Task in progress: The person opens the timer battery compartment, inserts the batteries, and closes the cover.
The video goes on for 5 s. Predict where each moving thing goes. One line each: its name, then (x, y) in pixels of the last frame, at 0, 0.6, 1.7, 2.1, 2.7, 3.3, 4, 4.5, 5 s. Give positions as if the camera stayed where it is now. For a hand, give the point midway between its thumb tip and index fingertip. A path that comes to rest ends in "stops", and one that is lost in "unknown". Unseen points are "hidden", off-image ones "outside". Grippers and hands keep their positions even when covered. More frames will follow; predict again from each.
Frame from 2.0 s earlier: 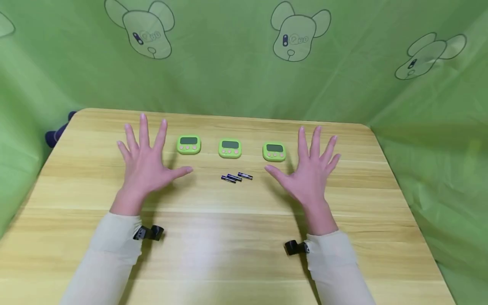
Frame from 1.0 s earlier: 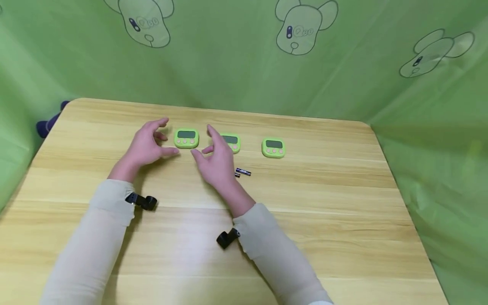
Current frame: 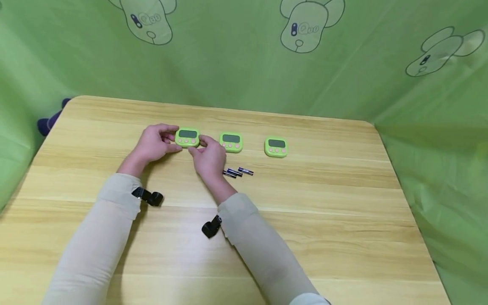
green digital timer: (187, 137) (182, 140) (205, 159) (207, 166) (205, 170) stops
green battery cover: hidden hidden hidden (215, 165) (213, 171) (212, 171) (219, 168) (258, 173) (274, 175)
left hand: (193, 139) (187, 143) (208, 160) (210, 160) (213, 164) stops
right hand: (207, 141) (203, 143) (223, 166) (224, 172) (225, 169) (224, 169) (230, 169) (267, 174) (286, 173)

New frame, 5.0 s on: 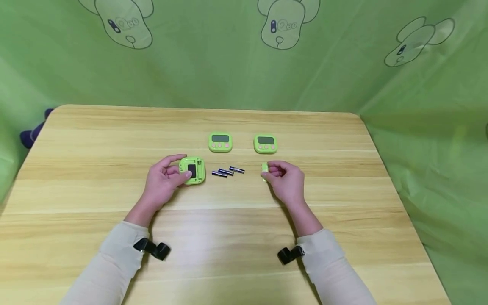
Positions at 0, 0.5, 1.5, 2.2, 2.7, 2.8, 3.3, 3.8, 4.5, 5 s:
dark AAA battery: (236, 169) (236, 169) (245, 161) (219, 177) (213, 174) (209, 173) (199, 172) stops
right hand: (276, 169) (264, 169) (257, 162) (233, 177) (225, 174) (223, 175) (215, 177) (213, 175) (212, 171) (215, 171)

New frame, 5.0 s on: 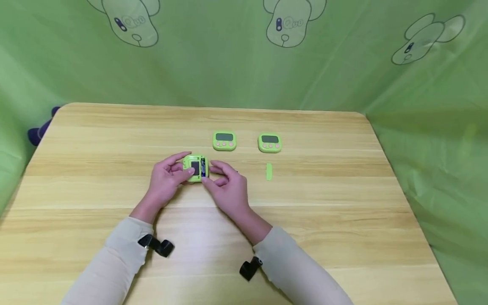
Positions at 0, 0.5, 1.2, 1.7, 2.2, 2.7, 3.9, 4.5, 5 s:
green battery cover: (269, 172) (265, 171) (260, 169) (234, 171) (212, 169) (205, 168) (204, 170) (204, 167) (203, 162)
right hand: (219, 170) (264, 169) (272, 169) (246, 172) (226, 168) (220, 166) (218, 167) (220, 164) (214, 166)

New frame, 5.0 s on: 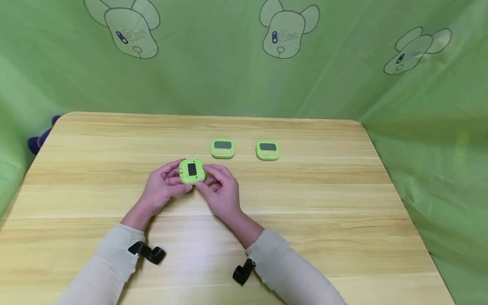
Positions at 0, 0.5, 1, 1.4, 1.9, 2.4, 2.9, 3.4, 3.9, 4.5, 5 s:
green digital timer: (192, 171) (186, 159) (179, 150) (180, 146) stops
green battery cover: (201, 169) (192, 163) hidden hidden hidden hidden hidden hidden hidden hidden hidden
left hand: (200, 173) (192, 159) (183, 150) (183, 146) (183, 145) (180, 148) (205, 161) (223, 154) (226, 151) (222, 152) (222, 153)
right hand: (212, 174) (208, 162) (202, 151) (202, 148) (200, 149) (200, 156) (227, 162) (243, 156) (242, 151) (242, 154) (237, 160)

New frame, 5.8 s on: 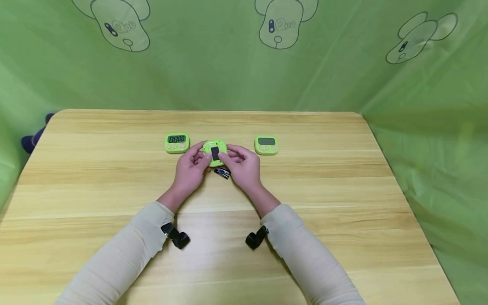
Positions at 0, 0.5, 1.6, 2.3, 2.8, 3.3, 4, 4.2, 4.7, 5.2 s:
green battery cover: (223, 152) (223, 152) (229, 147) (247, 165) (250, 164) hidden hidden hidden hidden hidden
dark AAA battery: (226, 171) (226, 171) (226, 171) (226, 171) (226, 171) (226, 171) (238, 161) (242, 160) (236, 165) (225, 155)
right hand: (235, 151) (235, 151) (241, 150) (258, 166) (262, 167) (244, 170) (250, 160) (252, 160) (245, 165) (238, 158)

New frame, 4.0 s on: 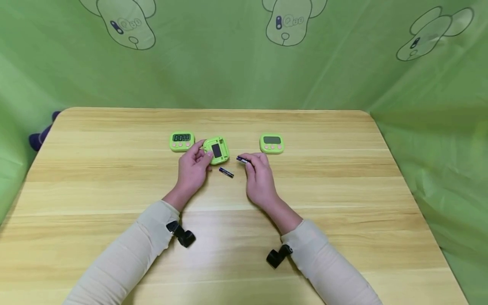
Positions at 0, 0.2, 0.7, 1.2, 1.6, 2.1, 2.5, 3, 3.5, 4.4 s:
green battery cover: hidden hidden hidden hidden hidden hidden hidden hidden (260, 166) (243, 160)
dark AAA battery: (244, 160) (247, 159) (242, 165) (231, 154) (225, 151) (223, 149) (224, 151) (224, 149) (225, 151) (226, 153)
right hand: (256, 159) (257, 159) (250, 164) (243, 157) (239, 157) (238, 155) (237, 154) (239, 154) (266, 163) (257, 159)

